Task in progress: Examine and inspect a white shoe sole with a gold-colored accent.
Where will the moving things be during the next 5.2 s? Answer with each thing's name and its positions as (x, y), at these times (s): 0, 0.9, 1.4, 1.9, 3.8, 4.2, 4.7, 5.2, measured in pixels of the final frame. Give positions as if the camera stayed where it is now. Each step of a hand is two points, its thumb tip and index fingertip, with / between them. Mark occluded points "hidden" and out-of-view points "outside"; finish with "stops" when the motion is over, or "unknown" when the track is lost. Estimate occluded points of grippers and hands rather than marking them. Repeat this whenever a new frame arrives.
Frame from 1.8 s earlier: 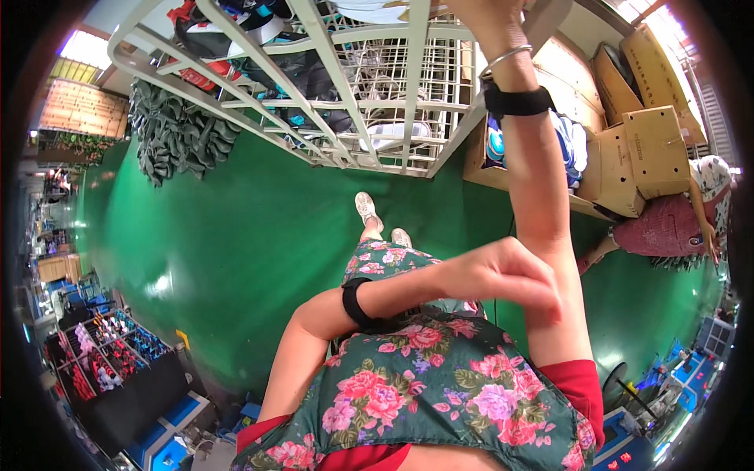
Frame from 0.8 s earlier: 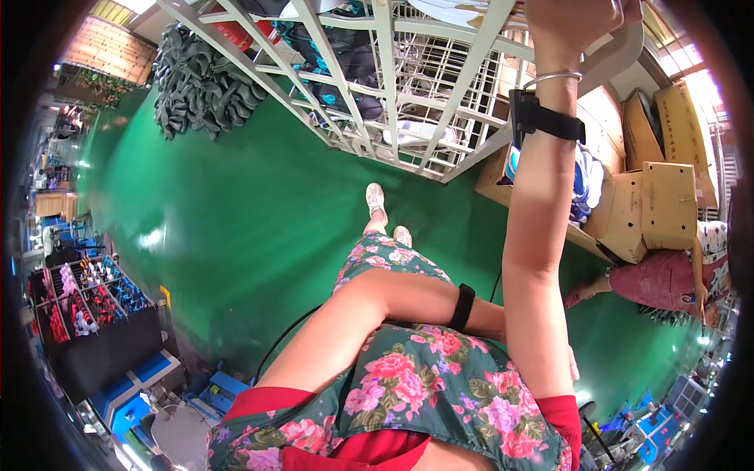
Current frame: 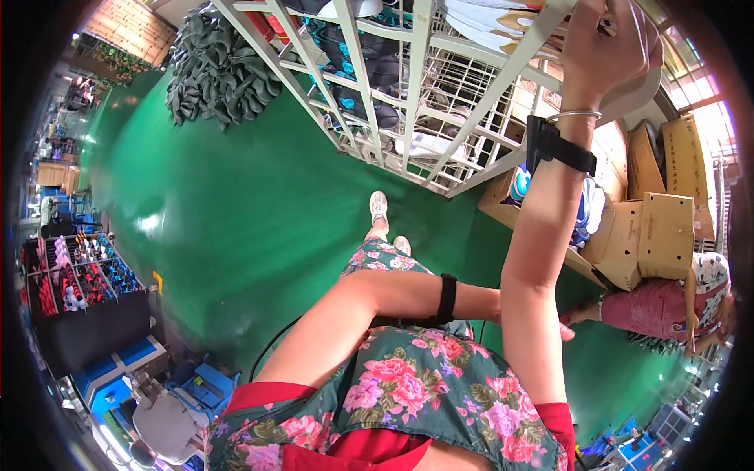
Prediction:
left hand: (563, 333)/(564, 355) (555, 325)/(556, 346) (552, 323)/(552, 344) (547, 314)/(547, 336) (493, 340)/(502, 353) (507, 346)/(505, 351) (514, 351)/(527, 358) (513, 353)/(533, 351)

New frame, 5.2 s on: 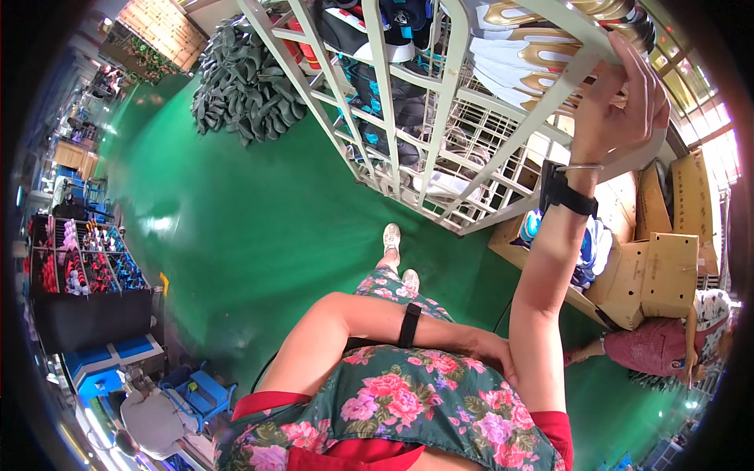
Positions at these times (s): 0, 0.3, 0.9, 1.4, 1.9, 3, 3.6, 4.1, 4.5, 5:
left hand: (511, 387)/(529, 387) (510, 387)/(529, 388) (515, 343)/(510, 345) (569, 419)/(557, 399) (578, 430)/(550, 414) (580, 390)/(562, 382) (569, 398)/(549, 381) (589, 388)/(565, 377) (580, 387)/(565, 374) (578, 389)/(563, 379)

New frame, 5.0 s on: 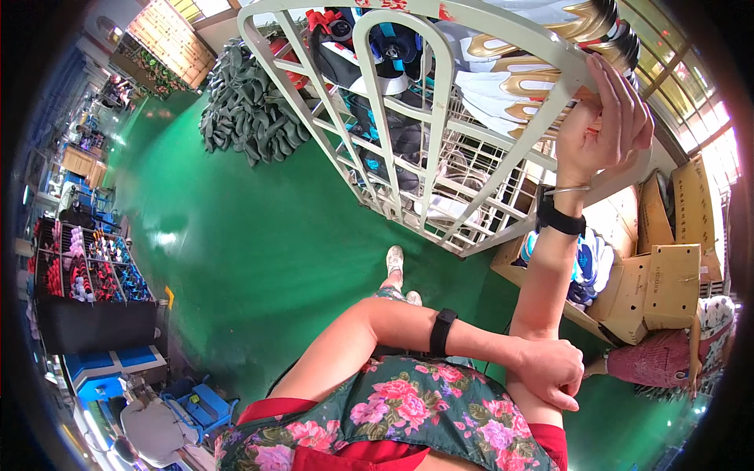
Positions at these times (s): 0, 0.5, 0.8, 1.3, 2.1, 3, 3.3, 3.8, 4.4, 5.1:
left hand: (568, 409)/(554, 399) (569, 409)/(553, 399) (562, 413)/(554, 410) (566, 409)/(560, 397) (559, 411)/(553, 400) (559, 410)/(552, 398) (550, 416)/(542, 408) (542, 413)/(538, 406) (540, 414)/(539, 405) (538, 421)/(540, 414)
right hand: (597, 92)/(585, 59) (596, 92)/(587, 59) (601, 98)/(590, 57) (592, 98)/(586, 60) (592, 101)/(586, 59) (586, 99)/(582, 61) (566, 90)/(572, 59) (564, 87)/(570, 59) (560, 84)/(569, 57) (568, 91)/(577, 65)

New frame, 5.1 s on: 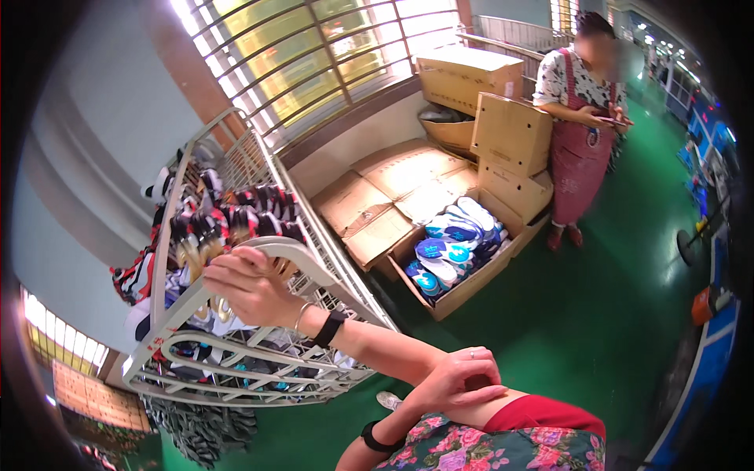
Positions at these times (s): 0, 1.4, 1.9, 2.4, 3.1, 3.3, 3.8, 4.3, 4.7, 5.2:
left hand: (500, 390)/(495, 386) (499, 402)/(510, 387) (504, 416)/(501, 400) (500, 416)/(498, 399) (497, 417)/(500, 397) (501, 412)/(501, 392) (504, 397)/(482, 393) (478, 379)/(483, 372) (458, 372)/(467, 365) (447, 370)/(456, 363)
right hand: (228, 293)/(212, 281) (222, 298)/(206, 285) (221, 298)/(207, 287) (218, 296)/(204, 284) (220, 295)/(206, 285) (224, 294)/(208, 286) (228, 289)/(207, 281) (248, 263)/(219, 257) (250, 260)/(218, 256) (250, 252)/(224, 247)

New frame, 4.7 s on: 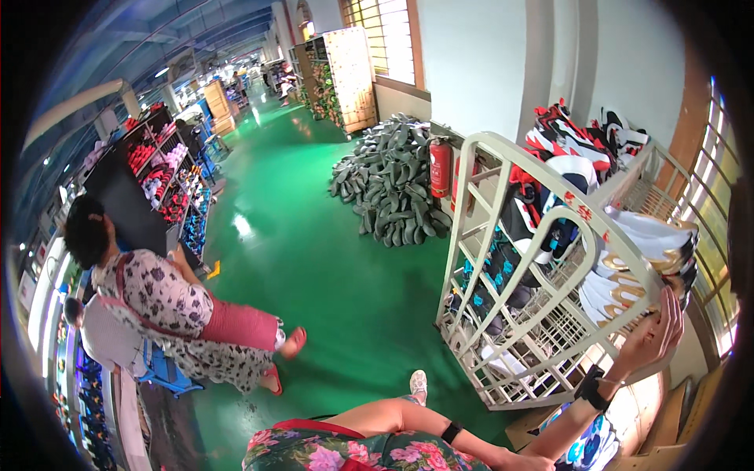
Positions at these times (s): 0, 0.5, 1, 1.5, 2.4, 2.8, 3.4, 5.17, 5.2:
right hand: (662, 317)/(670, 289) (665, 314)/(672, 290) (662, 313)/(663, 298) (660, 301)/(675, 282) (665, 271)/(669, 274) (668, 271)/(671, 273) (668, 276)/(670, 276) stops

